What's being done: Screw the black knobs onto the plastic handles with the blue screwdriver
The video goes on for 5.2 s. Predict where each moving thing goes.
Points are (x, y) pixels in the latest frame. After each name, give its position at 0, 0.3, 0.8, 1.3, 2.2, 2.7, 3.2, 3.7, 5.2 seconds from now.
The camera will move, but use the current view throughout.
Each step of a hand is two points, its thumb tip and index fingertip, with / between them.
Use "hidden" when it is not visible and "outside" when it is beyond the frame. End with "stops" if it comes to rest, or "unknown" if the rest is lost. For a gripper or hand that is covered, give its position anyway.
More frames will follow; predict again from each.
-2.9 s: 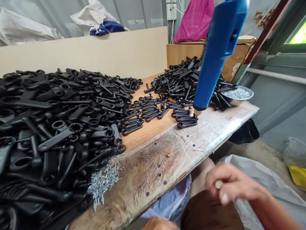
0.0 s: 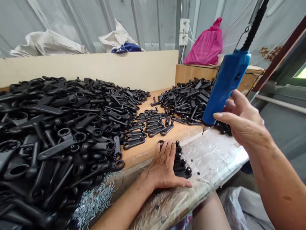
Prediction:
blue electric screwdriver: (226, 88) (212, 92) (206, 90) (199, 95) (197, 95) (193, 102) (193, 99) (192, 99) (190, 99)
left hand: (191, 186)/(174, 143) (194, 183)/(174, 142) (179, 157)/(176, 146) (178, 157)/(177, 148) (176, 156)/(176, 147) (177, 155)/(176, 148) (177, 153)/(176, 148) (177, 153)/(176, 147) (177, 157)/(177, 146)
right hand: (215, 112)/(224, 88) (203, 113)/(201, 100) (187, 109)/(189, 99) (189, 106)/(191, 96) (186, 110)/(189, 97) (175, 123)/(181, 104) (192, 110)/(187, 97) (191, 110)/(187, 98) (180, 119)/(182, 103)

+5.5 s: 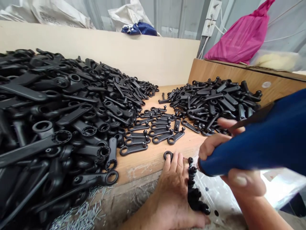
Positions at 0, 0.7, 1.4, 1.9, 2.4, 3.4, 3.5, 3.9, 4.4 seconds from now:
blue electric screwdriver: (258, 141) (259, 142) (257, 148) (250, 157) (260, 153) (282, 145) (280, 147) (277, 147) (268, 153)
left hand: (211, 225)/(196, 160) (213, 224)/(193, 161) (212, 224)/(194, 161) (216, 227)/(189, 159) stops
right hand: (233, 168)/(225, 119) (299, 167)/(236, 116) (296, 174)/(238, 118) (248, 184)/(224, 128) unknown

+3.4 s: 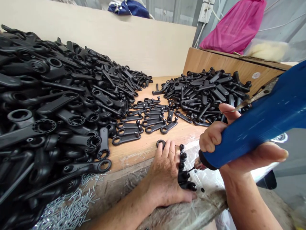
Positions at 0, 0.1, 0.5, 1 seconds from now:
blue electric screwdriver: (258, 125) (257, 126) (253, 127) (245, 132)
right hand: (291, 151)/(225, 105) (297, 151)/(227, 105) (278, 155)/(222, 109) (252, 177)/(211, 121)

